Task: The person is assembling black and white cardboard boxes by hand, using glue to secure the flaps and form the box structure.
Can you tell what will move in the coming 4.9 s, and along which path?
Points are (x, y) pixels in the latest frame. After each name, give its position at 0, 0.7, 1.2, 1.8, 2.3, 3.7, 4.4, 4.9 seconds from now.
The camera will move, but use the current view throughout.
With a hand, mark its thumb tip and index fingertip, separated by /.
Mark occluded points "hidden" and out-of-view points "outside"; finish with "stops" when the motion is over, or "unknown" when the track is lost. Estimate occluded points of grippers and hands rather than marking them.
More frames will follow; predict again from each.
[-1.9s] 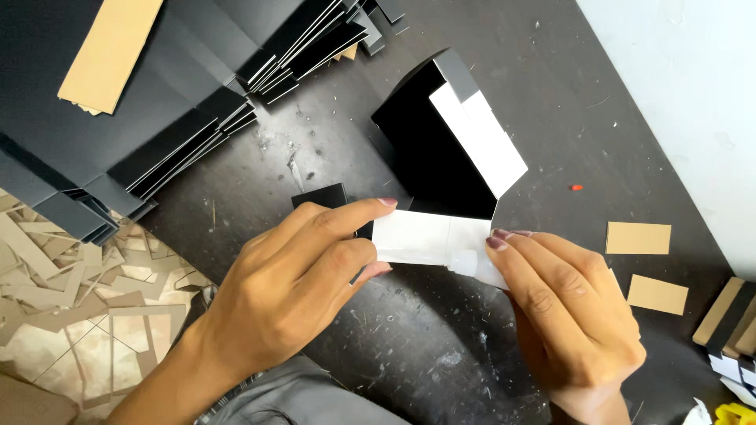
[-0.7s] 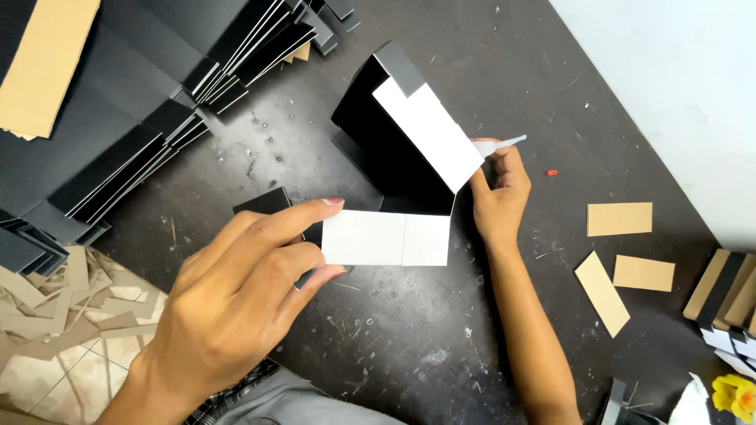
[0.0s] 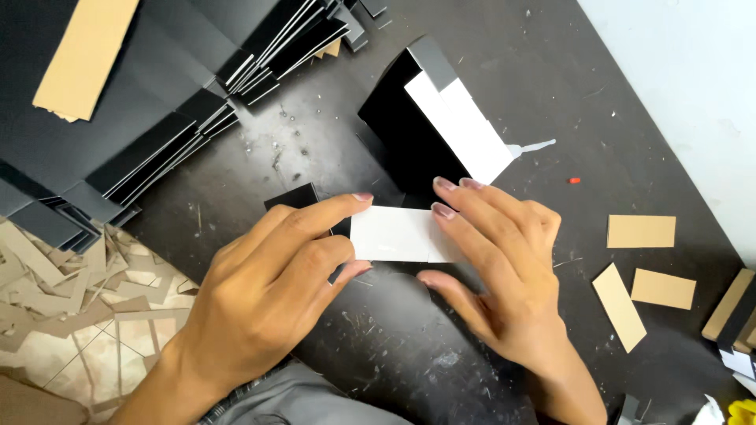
black and white cardboard box: (428, 179) (423, 185) (418, 188) (419, 191) (420, 187) (399, 173) (386, 158) (387, 159)
left hand: (364, 255)/(344, 253) (334, 256)/(316, 235) (321, 256)/(332, 247) (332, 258)/(343, 247) (340, 255)/(347, 246) (374, 289)/(385, 243) (336, 239)/(345, 210) (343, 228)/(384, 183)
right hand: (427, 269)/(444, 218) (412, 268)/(428, 239) (406, 266)/(408, 246) (416, 260)/(381, 253) (416, 258)/(375, 250) (417, 290)/(431, 289) (461, 234)/(488, 217) (459, 235)/(487, 217)

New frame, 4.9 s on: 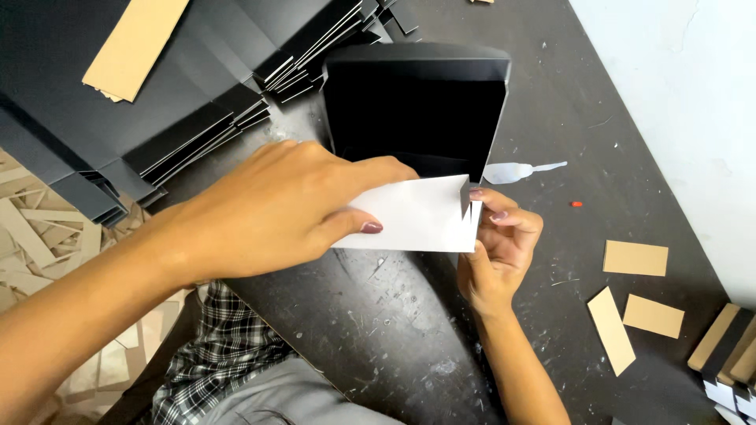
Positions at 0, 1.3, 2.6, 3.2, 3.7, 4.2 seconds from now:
black and white cardboard box: (411, 159) (375, 133) (320, 125) (331, 137) (337, 136) (331, 138)
left hand: (366, 220)/(408, 182) (330, 208)/(341, 202) (375, 224)/(253, 149) (373, 223)/(263, 152) (379, 251)/(273, 154) (359, 246)/(264, 153)
right hand: (472, 239)/(500, 224) (416, 217)/(418, 211) (422, 206)/(426, 201) (400, 217)/(411, 214) (395, 228)/(416, 211) (427, 241)/(404, 231)

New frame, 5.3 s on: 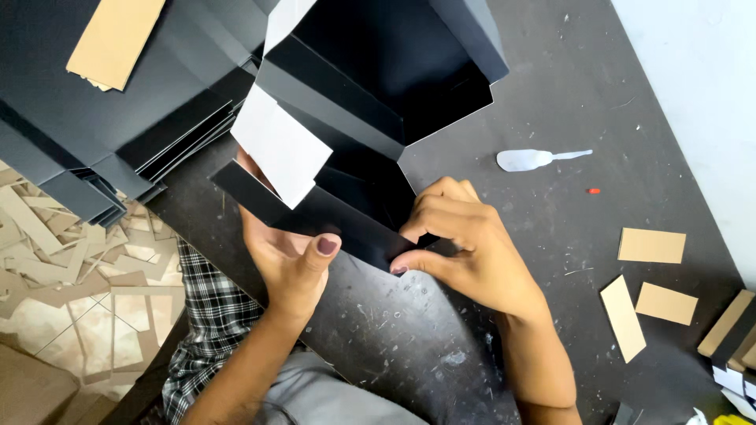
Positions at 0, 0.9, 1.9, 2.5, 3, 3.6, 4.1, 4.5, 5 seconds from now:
black and white cardboard box: (354, 132) (390, 155) (402, 186) (373, 193) (370, 200) (369, 214) (378, 201) (377, 174) (385, 200)
left hand: (329, 238)/(250, 148) (377, 250)/(375, 250) (386, 263)/(377, 232) (364, 234)/(355, 262) (363, 255)/(345, 263) (341, 259)/(340, 272) (338, 243)/(339, 284) (380, 254)/(367, 303) (359, 326)/(336, 215)
right hand: (388, 270)/(401, 259) (400, 270)/(408, 216) (433, 271)/(433, 245) (452, 284)/(459, 252) (463, 305)/(482, 251) (480, 305)/(471, 251) (485, 270)/(478, 270) (453, 262)/(440, 272) (461, 258)/(454, 248)

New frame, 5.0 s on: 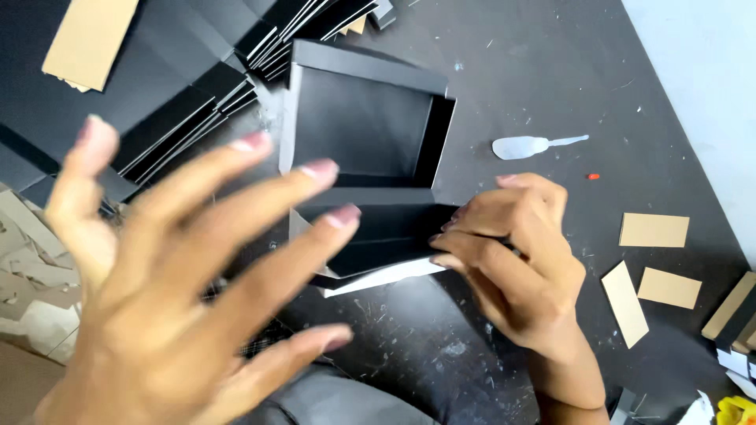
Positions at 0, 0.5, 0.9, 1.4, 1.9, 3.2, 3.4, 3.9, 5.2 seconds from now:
black and white cardboard box: (366, 192) (343, 169) (347, 145) (362, 142) (353, 137) (350, 146) (351, 145) (347, 148) (350, 154)
small white glue bottle: (522, 146) (522, 146) (522, 146) (522, 146) (577, 252) (535, 269) (537, 271) (534, 277) (527, 167)
left hand: (337, 323)/(310, 210) (377, 246)/(399, 208) (376, 213)/(422, 190) (420, 227)/(438, 182) (431, 207)/(437, 185) (437, 210)/(443, 188) (436, 209)/(444, 189) (435, 210)/(443, 187) (404, 196)/(433, 185)
right hand: (445, 250)/(439, 240) (488, 258)/(476, 225) (538, 245)/(524, 216) (514, 164)/(567, 134) (560, 254)/(580, 231) (553, 266)/(558, 264) (554, 267)/(556, 266) (560, 275)/(557, 272) (516, 172)/(529, 160)

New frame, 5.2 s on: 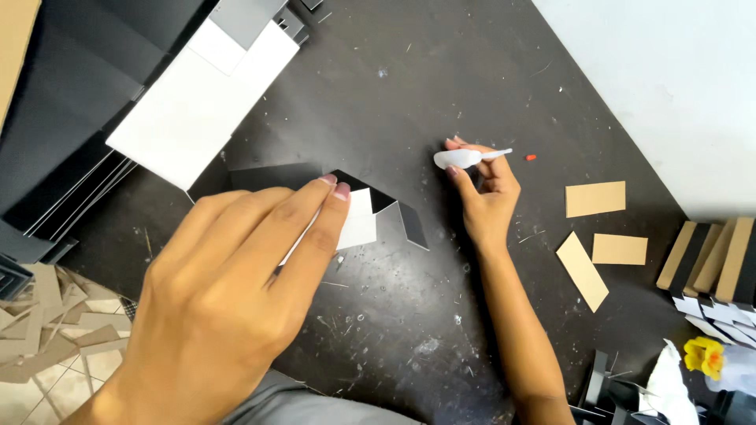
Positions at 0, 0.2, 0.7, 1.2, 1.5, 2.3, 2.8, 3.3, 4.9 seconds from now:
black and white cardboard box: (248, 177) (249, 177) (266, 174) (265, 182) (269, 181) (271, 183) (283, 188) (297, 191) (338, 175)
left hand: (315, 209)/(339, 194) (309, 225)/(341, 197) (322, 238)/(357, 213) (331, 235)/(352, 217) (337, 226)/(355, 210) (351, 223)/(360, 213) (351, 256)/(364, 235) (358, 291)/(373, 262) outside
right hand: (451, 164)/(460, 151) (445, 174)/(459, 146) (457, 242)/(438, 241) (405, 242)/(391, 238) (406, 247)/(391, 240) (401, 248)/(390, 246) (403, 265)/(395, 257) (389, 270)/(386, 267) (437, 256)/(438, 201)

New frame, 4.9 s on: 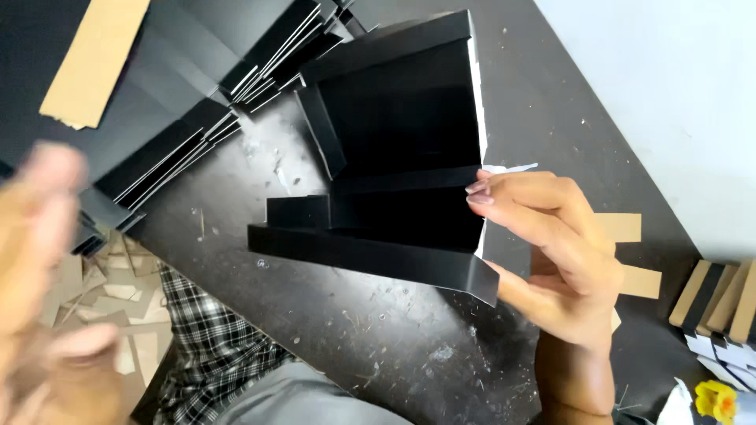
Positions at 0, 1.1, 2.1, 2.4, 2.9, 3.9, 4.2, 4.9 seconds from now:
black and white cardboard box: (396, 179) (399, 148) (383, 148) (381, 152) stops
small white glue bottle: (499, 169) (499, 169) (446, 228) (441, 228) (457, 242) (449, 242) (451, 242) (448, 234)
left hand: (109, 369)/(55, 200) (301, 255)/(323, 232) (323, 232)/(316, 190) (360, 274)/(334, 244) (331, 257)/(330, 217) (331, 270)/(327, 223) stops
right hand: (478, 257)/(483, 208) (482, 192)/(521, 156) (437, 238)/(450, 211) (429, 238)/(444, 211) (473, 239)/(469, 226) (475, 234)/(465, 225) (479, 234)/(468, 226) (478, 228)/(467, 217)

